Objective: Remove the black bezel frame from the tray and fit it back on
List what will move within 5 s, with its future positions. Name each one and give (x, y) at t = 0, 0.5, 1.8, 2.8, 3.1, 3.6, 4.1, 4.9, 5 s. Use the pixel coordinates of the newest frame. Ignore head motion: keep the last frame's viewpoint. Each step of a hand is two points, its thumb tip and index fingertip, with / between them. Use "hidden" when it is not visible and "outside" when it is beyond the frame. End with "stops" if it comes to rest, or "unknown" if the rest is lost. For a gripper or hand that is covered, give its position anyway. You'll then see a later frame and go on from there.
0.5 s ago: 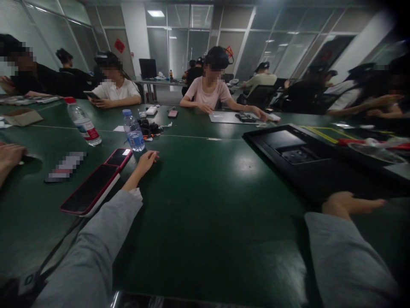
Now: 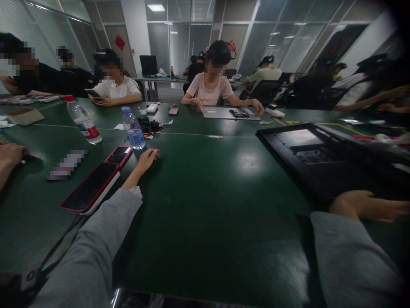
black rectangular bezel frame: hidden (320, 129) (199, 144) (199, 153) (199, 153) (199, 153) (200, 153) (200, 149) (200, 149)
left hand: (156, 151)/(159, 152) (157, 150)/(159, 151) (152, 152)/(151, 153) (153, 156)/(151, 156) (153, 156)/(152, 156) (153, 156)/(152, 155) (154, 156)/(152, 153) (157, 157)/(155, 149) (156, 156)/(156, 149)

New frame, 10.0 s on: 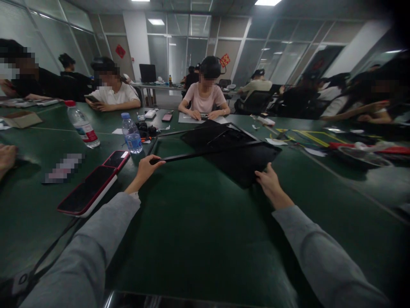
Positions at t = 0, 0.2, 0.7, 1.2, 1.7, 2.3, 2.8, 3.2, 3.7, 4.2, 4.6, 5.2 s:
black rectangular bezel frame: (204, 142) (202, 142) (198, 139) (197, 148) (194, 152) (199, 151) stops
black plastic tray panel: (231, 150) (205, 150) (198, 151) stops
left hand: (165, 161)/(161, 160) (167, 162)/(161, 160) (167, 163)/(162, 160) (166, 174)/(160, 170) (162, 171)/(160, 170) (153, 158)/(150, 156) (153, 157)/(150, 154) (154, 156)/(151, 152) (151, 156)/(148, 152) (165, 161)/(166, 156) (164, 160)/(167, 156) (173, 166)/(175, 159)
right hand: (252, 170)/(263, 157) (242, 166)/(242, 156) (256, 145)/(251, 149) (243, 159)/(244, 153) (239, 160)/(240, 156) (242, 160)/(243, 156) (243, 161)/(244, 155) (243, 161)/(245, 154) (244, 160)/(244, 153) (234, 162)/(230, 156) (234, 162)/(230, 157) (230, 162)/(226, 155)

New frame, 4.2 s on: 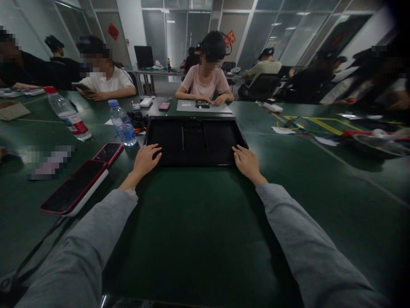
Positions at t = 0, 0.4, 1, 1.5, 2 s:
left hand: (161, 153)/(162, 149) (159, 153)/(162, 149) (169, 159)/(171, 151) stops

